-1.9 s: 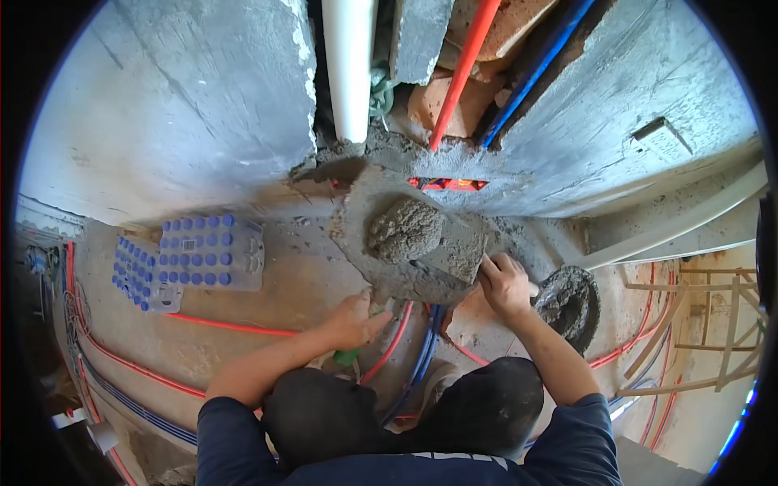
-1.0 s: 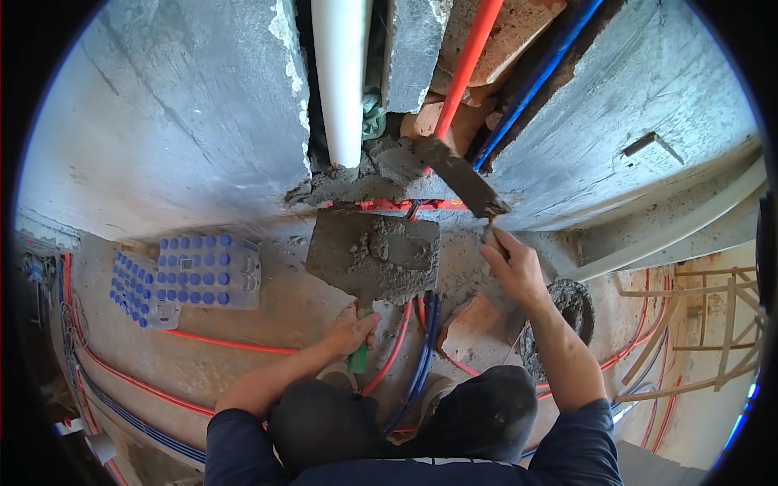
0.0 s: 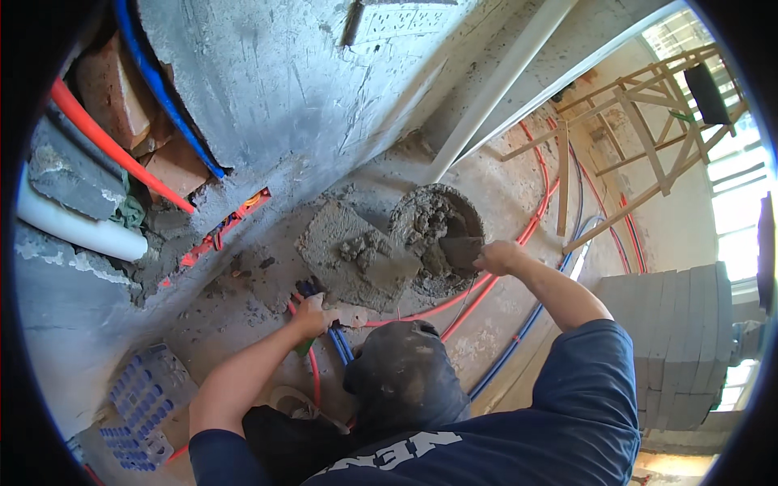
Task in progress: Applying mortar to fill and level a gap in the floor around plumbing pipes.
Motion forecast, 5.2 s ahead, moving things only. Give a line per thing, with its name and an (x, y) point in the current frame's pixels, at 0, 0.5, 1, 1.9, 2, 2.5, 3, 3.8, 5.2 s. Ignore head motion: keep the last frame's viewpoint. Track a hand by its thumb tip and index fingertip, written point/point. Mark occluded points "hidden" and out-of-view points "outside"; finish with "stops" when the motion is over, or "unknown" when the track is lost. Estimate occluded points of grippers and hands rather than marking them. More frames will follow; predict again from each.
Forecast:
mortar hawk with green handle: (355, 258) (340, 259) (338, 253) (273, 255) (257, 255) (226, 254) (236, 245) (245, 223) (259, 224)
steel trowel with wooden handle: (461, 252) (440, 255) (441, 242) (291, 215) (282, 194) (278, 202) (264, 141) (240, 145) (286, 90)
left hand: (335, 312)/(332, 309) (326, 321)/(322, 317) (343, 313)/(339, 313) (312, 314)/(314, 321) (299, 313)/(302, 322) (274, 299)/(279, 309) (285, 296)/(291, 303) (299, 280)/(296, 282) (311, 274)/(310, 279)
right hand: (486, 260)/(490, 260) (447, 268)/(449, 281) (449, 260)/(446, 272) (357, 241)/(357, 221) (344, 227)/(346, 206) (323, 202)/(333, 183) (317, 175)/(337, 170) (295, 173)/(316, 161) (328, 172)/(348, 176)

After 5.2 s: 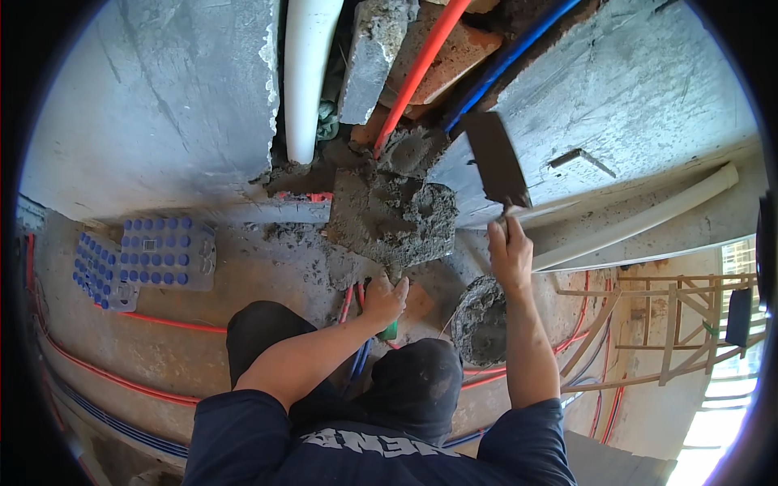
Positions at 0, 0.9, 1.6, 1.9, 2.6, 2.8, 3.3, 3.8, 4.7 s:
mortar hawk with green handle: (391, 219) (391, 220) (390, 226) (388, 224) (394, 239) (391, 247) (398, 243) (405, 246) (413, 256)
steel trowel with wooden handle: (497, 159) (470, 160) (438, 183) (421, 186) (458, 222) (424, 233) (458, 219) (441, 204) (438, 266)
left hand: (404, 281)/(397, 284) (402, 285)/(394, 281) (402, 281)/(394, 287) (400, 280)/(391, 284) (398, 305)/(395, 293) (396, 304)/(389, 294) (398, 303)/(390, 295) (403, 306)/(396, 300) (403, 315)/(398, 306)
right hand: (487, 230)/(492, 240) (463, 228)/(469, 239) (475, 211)/(487, 209) (463, 220)/(475, 216) (452, 276)/(464, 278) (441, 278)/(454, 277) (461, 274)/(474, 272) (455, 260)/(468, 260) (459, 292)/(472, 287)

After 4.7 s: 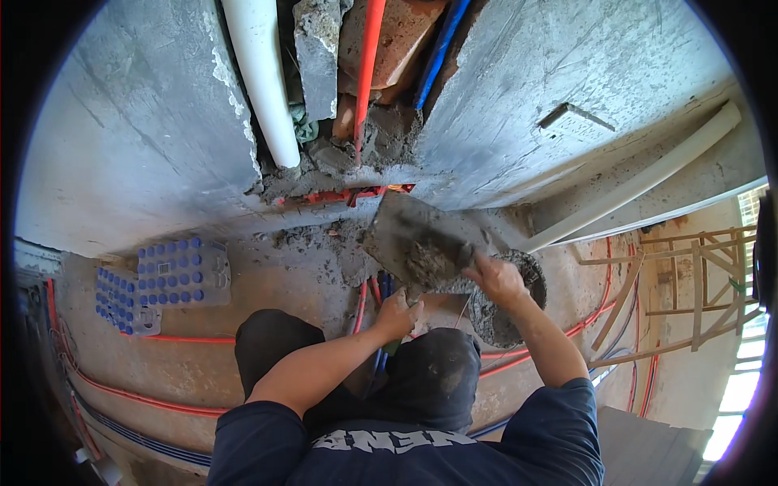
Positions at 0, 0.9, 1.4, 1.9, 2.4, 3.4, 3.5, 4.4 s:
mortar hawk with green handle: (419, 243) (396, 221) (392, 230) (390, 216) (394, 214) (390, 213) (392, 214) (400, 212)
steel trowel with wooden handle: (445, 249) (469, 252) (435, 177) (483, 133) (473, 110) (441, 129) (452, 124) (486, 80)
left hand: (417, 303)/(412, 296) (411, 287)/(406, 294) (405, 285)/(401, 298) (407, 274)/(404, 295) (413, 272)/(411, 292) (419, 269)/(416, 287) stops
right hand: (470, 273)/(483, 267) (503, 276)/(499, 260) (471, 215)/(469, 198) (509, 211)/(501, 202) (513, 193)/(506, 182) (434, 223)/(444, 200) (441, 217)/(452, 195) (532, 161)/(535, 142)

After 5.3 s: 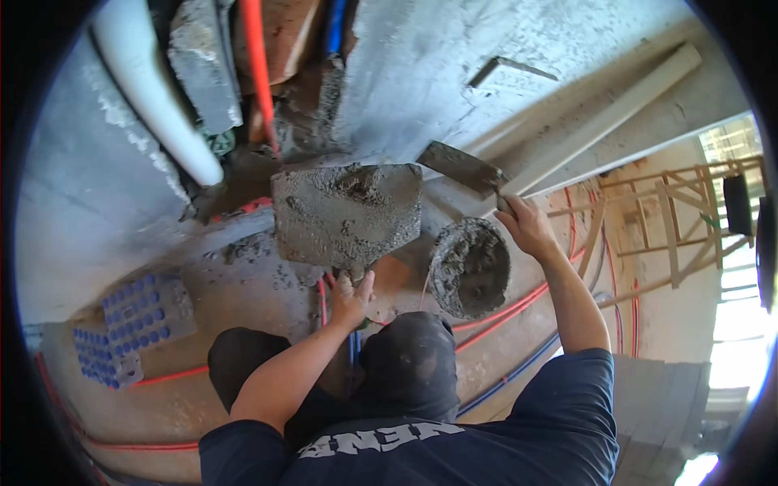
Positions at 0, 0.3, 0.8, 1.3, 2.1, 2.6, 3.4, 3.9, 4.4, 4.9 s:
mortar hawk with green handle: (348, 215) (380, 221) (371, 224) (373, 228) (365, 228) (370, 234) (378, 243) (389, 249) (386, 235) (353, 229)
steel trowel with wooden handle: (462, 168) (515, 255) (489, 257) (480, 266) (477, 265) (483, 280) (458, 271) (473, 273) (420, 221) (384, 205)
right hand: (502, 217)/(505, 204) (539, 273)/(543, 274) (507, 277)/(510, 278) (513, 287)/(517, 287) (492, 297)/(496, 297) (503, 302)/(503, 302) (458, 300)/(452, 308) (475, 310)/(472, 316) (459, 265)/(468, 259) (418, 258)/(425, 249)

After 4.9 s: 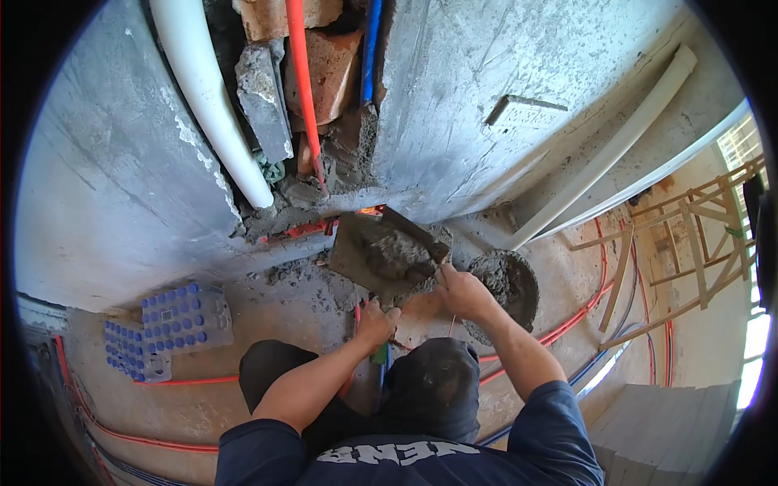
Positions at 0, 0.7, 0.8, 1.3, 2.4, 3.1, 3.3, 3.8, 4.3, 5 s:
mortar hawk with green handle: (387, 256) (382, 247) (384, 236) (364, 257) (350, 237) (354, 239) (351, 240) (352, 238) (350, 239) (360, 261)
steel trowel with wooden handle: (415, 233) (398, 253) (400, 245) (378, 206) (377, 197) (421, 89) (445, 63) (370, 193) (406, 118) (421, 237)
left hand: (391, 309)/(388, 318) (381, 307)/(376, 309) (381, 305)/(375, 306) (353, 312)/(343, 310) (372, 293)/(374, 302) (374, 293)/(373, 300) (373, 293)/(372, 302) (376, 294)/(374, 303) (372, 292)/(372, 300) (383, 304)/(386, 317)
right hand: (445, 283)/(452, 275) (440, 288)/(451, 274) (446, 277)/(456, 263) (429, 203)/(431, 183) (424, 223)/(441, 215) (474, 147)/(493, 156) (495, 137)/(504, 149) (419, 215)/(436, 207) (452, 160)/(469, 163) (443, 284)/(457, 280)

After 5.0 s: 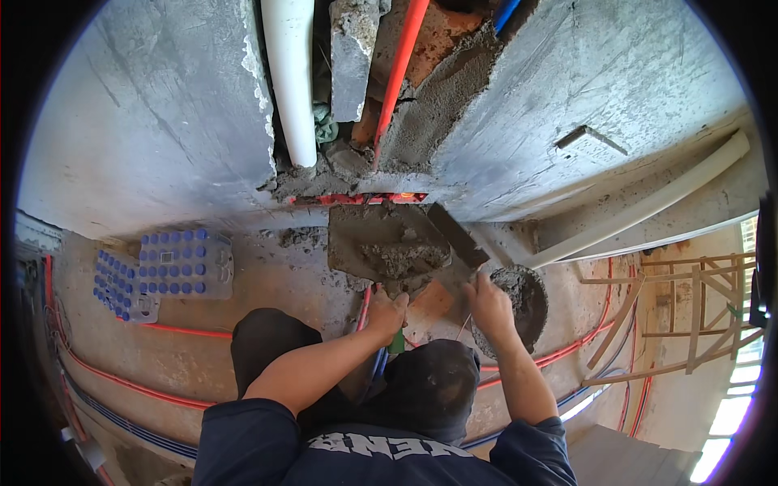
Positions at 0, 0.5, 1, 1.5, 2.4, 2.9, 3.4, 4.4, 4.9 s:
mortar hawk with green handle: (389, 245) (405, 242) (403, 253) (414, 211) (381, 223) (395, 224) (400, 228) (404, 238) (433, 254)
steel trowel with wooden handle: (457, 236) (473, 205) (431, 245) (439, 266) (447, 51) (491, 131) (503, 72) (477, 195) (542, 304)
left hand: (402, 295)/(402, 308) (403, 302)/(401, 306) (407, 307)/(404, 311) (397, 298)/(387, 292) (388, 291)/(387, 303) (405, 288)/(402, 305) (414, 292)/(410, 309) (414, 298)/(411, 312) (411, 309)/(402, 303)
right hand: (467, 289)/(481, 288) (478, 263)/(493, 266) (466, 291)/(479, 287) (478, 276)/(484, 264) (432, 127)/(426, 137) (506, 186)/(512, 193) (541, 153)/(555, 164) (514, 258)/(521, 244) (554, 324)/(557, 329)

